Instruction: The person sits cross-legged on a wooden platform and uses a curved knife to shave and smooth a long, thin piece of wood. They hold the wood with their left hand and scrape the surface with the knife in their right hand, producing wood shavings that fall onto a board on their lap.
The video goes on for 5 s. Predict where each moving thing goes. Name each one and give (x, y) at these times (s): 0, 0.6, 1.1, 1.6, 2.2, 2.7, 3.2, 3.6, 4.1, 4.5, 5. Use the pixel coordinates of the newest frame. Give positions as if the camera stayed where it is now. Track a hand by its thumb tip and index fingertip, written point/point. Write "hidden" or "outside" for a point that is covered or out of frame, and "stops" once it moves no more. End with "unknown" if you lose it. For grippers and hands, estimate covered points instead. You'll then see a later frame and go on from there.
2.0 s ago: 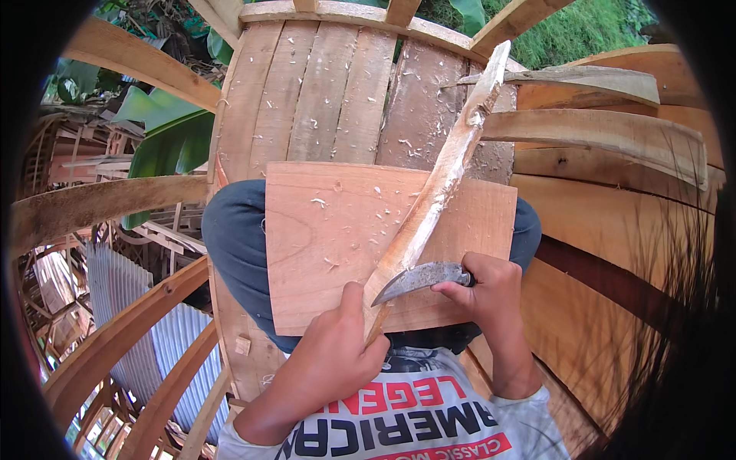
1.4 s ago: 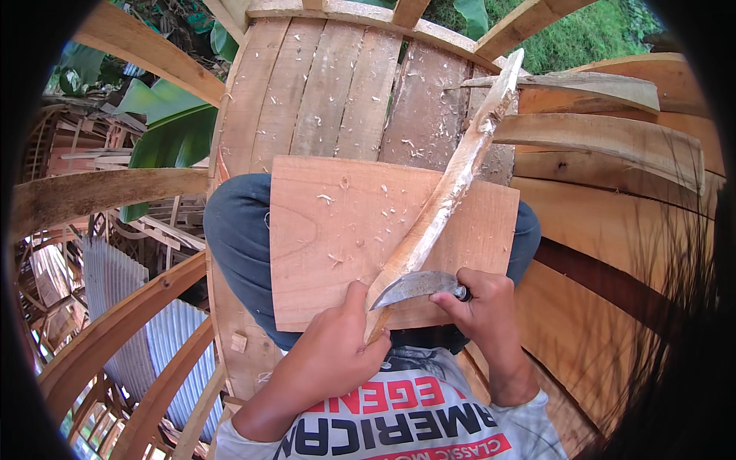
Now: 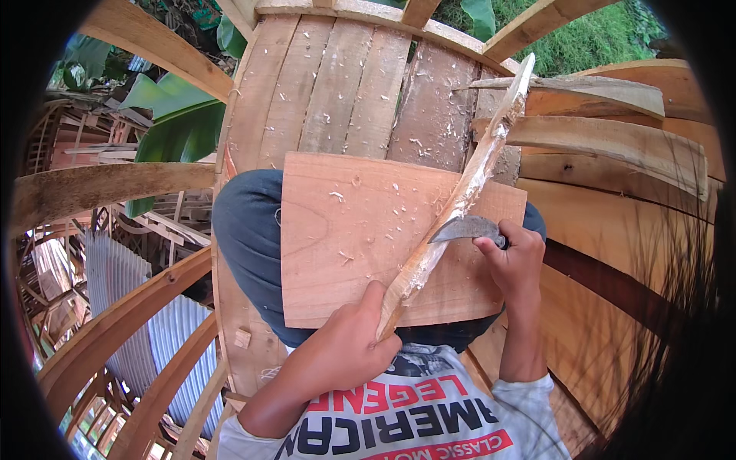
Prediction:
long pale wooden plank: (461, 200) (452, 194) (445, 187) (448, 194) (445, 197) (444, 201) (444, 198) (433, 188) (438, 191) (439, 188) (442, 194)
curved knife with dark handle: (478, 228) (446, 265) (449, 270) (464, 216) (455, 279) (471, 231) (446, 268) (477, 209) (451, 254) (454, 218) (460, 239)
left hand: (388, 336)/(381, 294) (392, 327)/(397, 299) (393, 325)/(395, 304) (399, 332)/(405, 309) (383, 325)/(357, 299) (388, 331)/(365, 295) (380, 332)/(361, 293) (377, 327)/(357, 297) (378, 324)/(364, 293) (374, 329)/(373, 297) (371, 334)/(373, 301)
right hand: (463, 247)/(501, 253) (433, 277)/(475, 268) (441, 282)/(474, 281) (456, 235)/(492, 240) (448, 292)/(480, 293) (459, 251)/(497, 255) (435, 284)/(477, 278) (473, 225)/(501, 240) (452, 266)/(476, 278) (450, 231)/(487, 235) (484, 289)/(474, 275)

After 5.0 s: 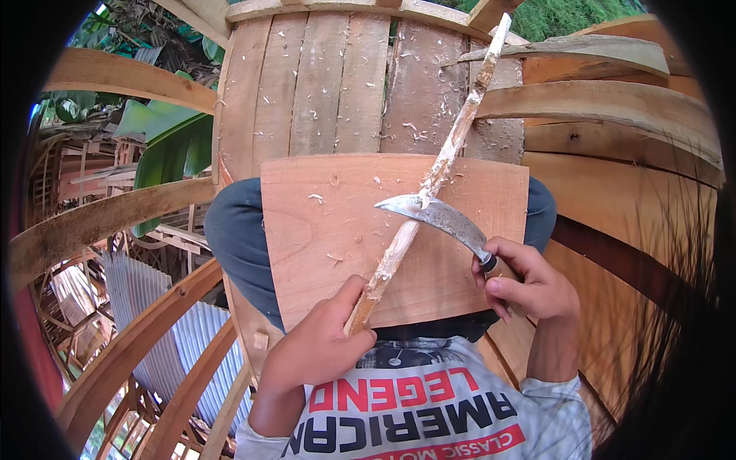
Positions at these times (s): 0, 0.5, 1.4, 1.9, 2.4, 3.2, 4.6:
long pale wooden plank: (435, 179) (432, 165) (434, 158) (429, 152) (434, 152) (437, 153) (436, 159)
curved knife with dark handle: (458, 227) (498, 197) (440, 220) (441, 216) (449, 216) (441, 216) (439, 224)
right hand: (486, 279)/(476, 264) (487, 258)/(493, 238) (459, 275)/(453, 253) (458, 262)/(462, 240) (459, 277)/(454, 253) (460, 264)/(459, 242) (461, 277)/(456, 248)

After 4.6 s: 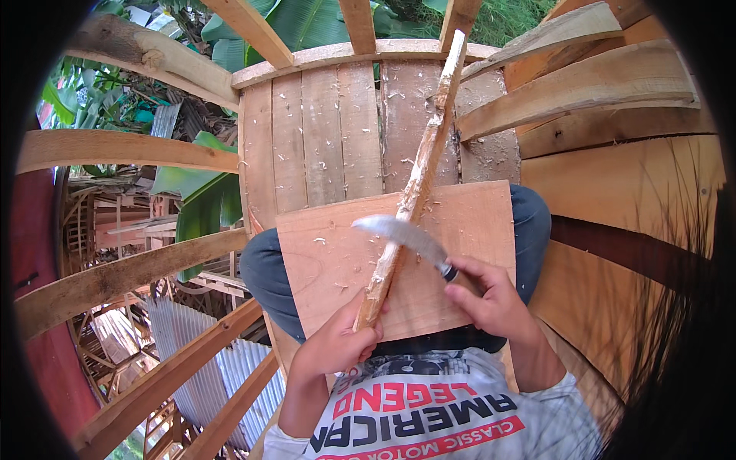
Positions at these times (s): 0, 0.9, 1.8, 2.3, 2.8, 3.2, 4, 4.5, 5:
long pale wooden plank: (416, 191) (428, 185) (429, 184) (442, 182) (430, 186) (431, 186) (422, 193) (418, 194) (420, 199)
curved knife with dark handle: (425, 246) (428, 241) (434, 243) (462, 230) (440, 233) (489, 204) (450, 225) (456, 222) (461, 232)
left hand: (375, 333)/(384, 311) (379, 331)/(388, 310) (379, 331)/(389, 311) (379, 332)/(392, 310) (382, 331)/(395, 308) (383, 331)/(395, 309) (393, 340)/(403, 319) (398, 340)/(405, 315) (392, 345)/(403, 321)
right hand: (450, 289)/(445, 265) (447, 285)/(446, 261) (461, 285)/(446, 268) (466, 269)/(478, 245) (455, 281)/(452, 264) (482, 259)/(493, 244) (455, 244)/(480, 251) (458, 241)/(486, 247) (469, 247)/(489, 261)

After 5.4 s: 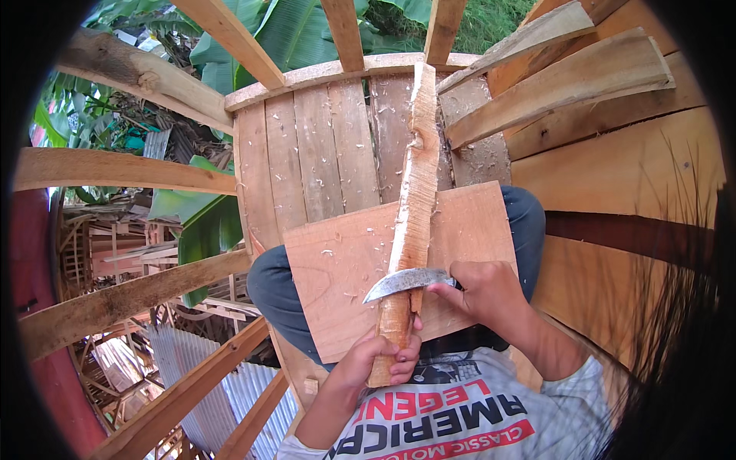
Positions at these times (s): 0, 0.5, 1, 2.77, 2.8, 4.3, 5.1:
long pale wooden plank: (415, 212) (410, 222) (408, 223) (400, 225) (401, 227) (411, 214) (416, 210)
curved knife with dark handle: (423, 277) (429, 279) (426, 271) (426, 239) (434, 224) (433, 252) (430, 239)
left hand: (399, 348)/(418, 324) (403, 357)/(423, 333) (406, 355)/(425, 332) (406, 361)/(423, 335) (407, 362)/(424, 336) (390, 356)/(392, 331) (400, 350)/(396, 331)
right hand: (431, 290)/(464, 287) (442, 283)/(472, 280) (435, 281)/(469, 274) (428, 280)/(466, 276) (435, 264)/(472, 265) (436, 273)/(475, 267) (435, 258)/(470, 256)

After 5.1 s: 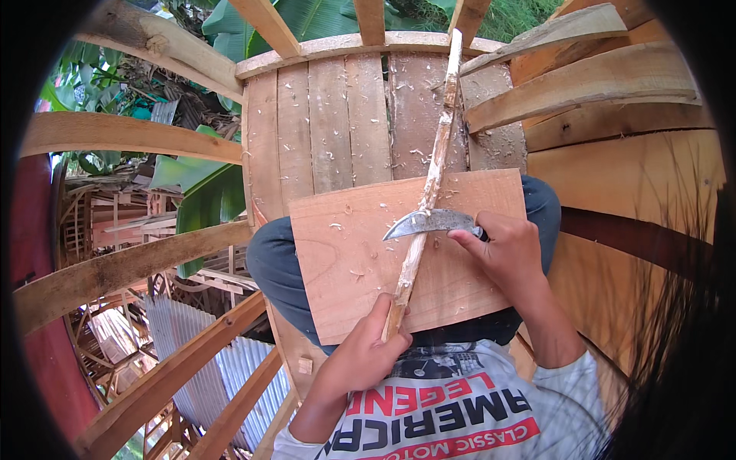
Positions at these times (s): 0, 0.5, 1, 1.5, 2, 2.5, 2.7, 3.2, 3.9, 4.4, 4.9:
long pale wooden plank: (432, 190) (432, 192) (431, 193) (431, 192) (434, 191) (438, 195) (443, 200) (441, 200) stops
curved knife with dark handle: (445, 221) (443, 238) (443, 244) (445, 238) (440, 264) (446, 266) (442, 284) (460, 241) (443, 274) (444, 269) (456, 233)
left hand: (404, 336)/(401, 315) (389, 342)/(395, 317) (388, 342)/(394, 318) (388, 341)/(395, 316) (388, 342)/(397, 317) (399, 337)/(375, 302) (400, 336)/(373, 297) (394, 342)/(383, 302) (394, 338)/(387, 299) (394, 338)/(387, 297) (392, 336)/(395, 303)
right hand: (449, 242)/(485, 243) (474, 281)/(462, 272) (468, 293)/(459, 277) (467, 290)/(456, 277) (474, 291)/(467, 272) (469, 310)/(457, 300) (472, 316)/(458, 310) (480, 284)/(475, 280) (472, 304)/(466, 295) (473, 295)/(467, 285) (473, 284)/(468, 275)

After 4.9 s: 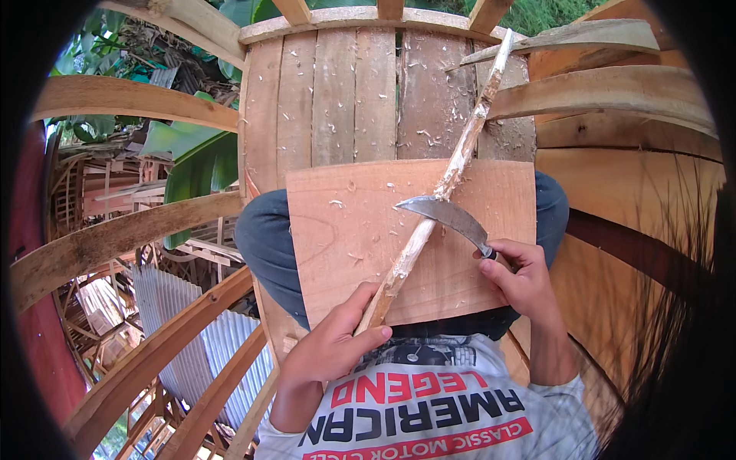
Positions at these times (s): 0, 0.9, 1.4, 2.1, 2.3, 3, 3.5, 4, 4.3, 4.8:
long pale wooden plank: (446, 186) (442, 198) (440, 201) (444, 199) (456, 195) (493, 123) (489, 113) (505, 127) (493, 108) (487, 134)
curved knife with dark handle: (462, 223) (446, 264) (440, 272) (449, 267) (576, 184) (504, 207) (490, 238) (513, 221) (476, 255) (506, 216)
left hand: (389, 329)/(392, 292) (384, 326)/(401, 308) (387, 329)/(404, 313) (394, 337)/(405, 314) (397, 342)/(382, 301) (417, 308)/(378, 268) (420, 317)/(396, 280) (427, 332)/(397, 305) (430, 328)/(395, 309) (430, 338)/(400, 316)
right hand: (476, 279)/(471, 269) (474, 303)/(467, 293) (474, 289)/(468, 277) (488, 283)/(486, 271) (542, 228)/(545, 225) (439, 255)/(470, 249) (482, 267)/(488, 263) (506, 241)/(532, 244) (479, 275)/(512, 267) (498, 235)/(530, 235)

